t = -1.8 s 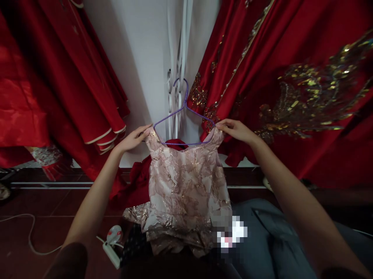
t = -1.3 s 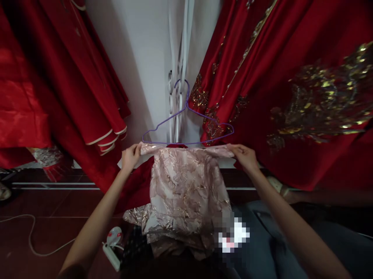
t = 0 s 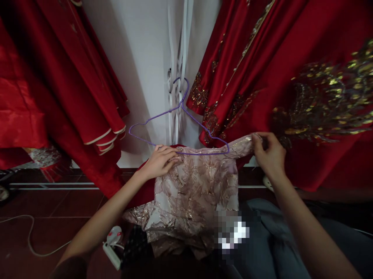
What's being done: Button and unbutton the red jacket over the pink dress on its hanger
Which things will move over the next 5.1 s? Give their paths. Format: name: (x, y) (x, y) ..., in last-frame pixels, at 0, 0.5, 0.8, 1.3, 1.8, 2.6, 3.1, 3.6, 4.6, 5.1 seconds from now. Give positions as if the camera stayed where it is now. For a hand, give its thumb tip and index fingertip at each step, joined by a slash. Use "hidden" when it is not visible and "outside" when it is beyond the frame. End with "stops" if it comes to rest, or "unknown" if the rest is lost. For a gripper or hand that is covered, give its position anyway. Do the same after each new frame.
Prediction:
small red jacket with flower buttons: (143, 192) (143, 192) (143, 192) (143, 192) (143, 192) (143, 192) (143, 192) (143, 192) (147, 173) (150, 159)
purple hanger: (181, 118) (183, 118) (183, 118) (182, 118) (188, 117) (193, 114) (193, 114) (193, 114) (190, 115) (189, 115)
left hand: (178, 160)/(181, 160) (182, 159)/(184, 158) (183, 158)/(185, 157) (181, 159)/(183, 158) (194, 161)/(194, 161) (146, 143)/(147, 145) (145, 143)/(146, 145) (145, 137)/(148, 137) unknown
right hand: (254, 138)/(253, 135) (257, 144)/(252, 140) (257, 146)/(253, 141) (258, 142)/(255, 138) (232, 126)/(229, 124) (227, 117)/(226, 119) (227, 118)/(227, 118) (226, 118)/(225, 119) (221, 122)/(219, 123) (219, 125)/(219, 127)

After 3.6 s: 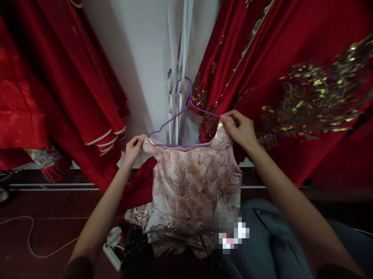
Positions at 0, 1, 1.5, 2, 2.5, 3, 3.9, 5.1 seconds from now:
pink brocade dress: (194, 194) (191, 193) (192, 197) (185, 210) stops
small red jacket with flower buttons: (141, 184) (143, 169) (144, 156) (155, 167) (153, 168) (162, 159) (176, 151) (178, 152)
purple hanger: (191, 115) (187, 116) (186, 115) (185, 114) (181, 114) (184, 115) (184, 108) (184, 108)
right hand: (222, 119)/(221, 119) (217, 122)/(216, 124) (215, 125)/(216, 127) (197, 129)/(200, 134) unknown

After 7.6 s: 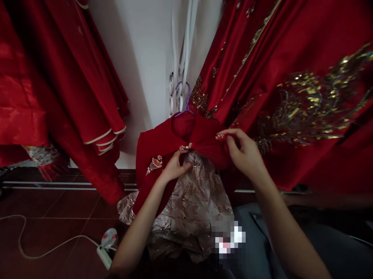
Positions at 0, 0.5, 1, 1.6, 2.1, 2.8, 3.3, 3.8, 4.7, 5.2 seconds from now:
small red jacket with flower buttons: (178, 153) (177, 158) (179, 167) (179, 166) (180, 166) (180, 165) (180, 164) (179, 165) stops
right hand: (227, 137)/(219, 134) (202, 146)/(189, 140) (173, 161)/(166, 157) (163, 160)/(161, 155) (164, 159)/(161, 155) (169, 162)/(165, 156) (172, 179)/(173, 178) (173, 179)/(179, 178) (170, 178)/(174, 177) (170, 179)/(174, 177)

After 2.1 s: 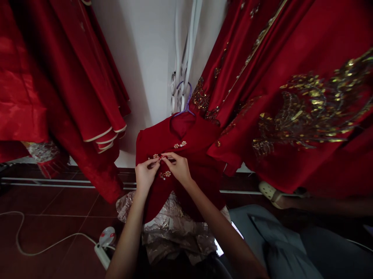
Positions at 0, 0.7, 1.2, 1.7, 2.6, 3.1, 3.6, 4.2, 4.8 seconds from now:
left hand: (160, 163)/(160, 159) (158, 165)/(156, 161) (159, 182)/(163, 178) (164, 181)/(164, 179) (166, 181)/(166, 178) (167, 180)/(166, 179) (168, 181)/(167, 179) (170, 183)/(168, 182) (171, 184)/(166, 182)
right hand: (164, 159)/(161, 155) (169, 162)/(165, 156) (171, 179)/(172, 178) (173, 180)/(178, 179) (170, 179)/(174, 178) (169, 180)/(174, 178) (170, 180)/(173, 173) (183, 177)/(180, 175) (173, 182)/(171, 180)

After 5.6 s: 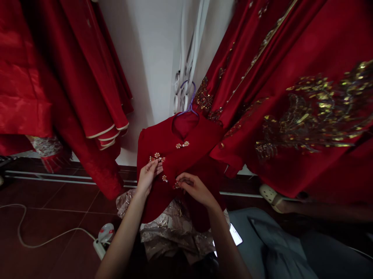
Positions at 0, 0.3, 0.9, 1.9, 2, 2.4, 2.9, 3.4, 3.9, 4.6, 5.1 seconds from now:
pink brocade dress: (174, 231) (174, 231) (174, 231) (174, 231) (174, 231) (174, 231) (174, 231) (174, 231) (189, 200) (185, 199) (187, 202)
small red jacket with flower buttons: (180, 166) (180, 167) (179, 167) (182, 169) (184, 169) (183, 168) (194, 134) (138, 181) (141, 193) stops
purple hanger: (190, 110) (190, 110) (190, 110) (190, 110) (190, 110) (190, 110) (190, 110) (190, 110) (190, 110) (190, 110) (189, 118)
left hand: (160, 161)/(161, 161) (161, 158)/(162, 158) (164, 158)/(164, 161) (187, 147)/(186, 146) (187, 146)/(188, 147) (168, 136)/(169, 127) (140, 139)/(141, 130) (146, 155)/(145, 153) (158, 130)/(158, 125) (144, 151)/(144, 154) (191, 152)/(189, 153)
right hand: (178, 183)/(176, 182) (177, 184)/(175, 182) (177, 185)/(175, 184) (184, 191)/(180, 189) (185, 186)/(182, 184) (187, 128)/(191, 126) (217, 128)/(215, 129) (225, 135)/(221, 143) (227, 131)/(225, 131) (241, 149)/(240, 150) (212, 160)/(209, 159)

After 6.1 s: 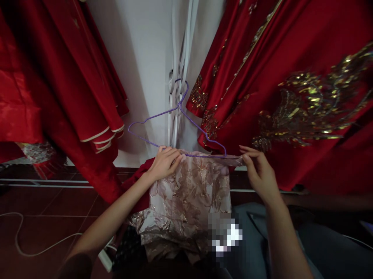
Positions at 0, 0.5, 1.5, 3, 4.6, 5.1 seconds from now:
small red jacket with flower buttons: (139, 198) (139, 198) (139, 198) (135, 187) (150, 158) (155, 158)
purple hanger: (180, 119) (184, 118) (191, 116) (190, 116) (184, 114) (181, 114)
left hand: (183, 158)/(180, 162) (196, 158)/(193, 163) (138, 146)/(141, 144) (145, 164)/(141, 164) (164, 128)/(161, 132) (166, 129)/(163, 133)
right hand: (246, 159)/(243, 157) (222, 127)/(219, 127) (225, 119)/(225, 121) (222, 123)/(223, 125) (187, 124)/(187, 124) (236, 128)/(234, 126)

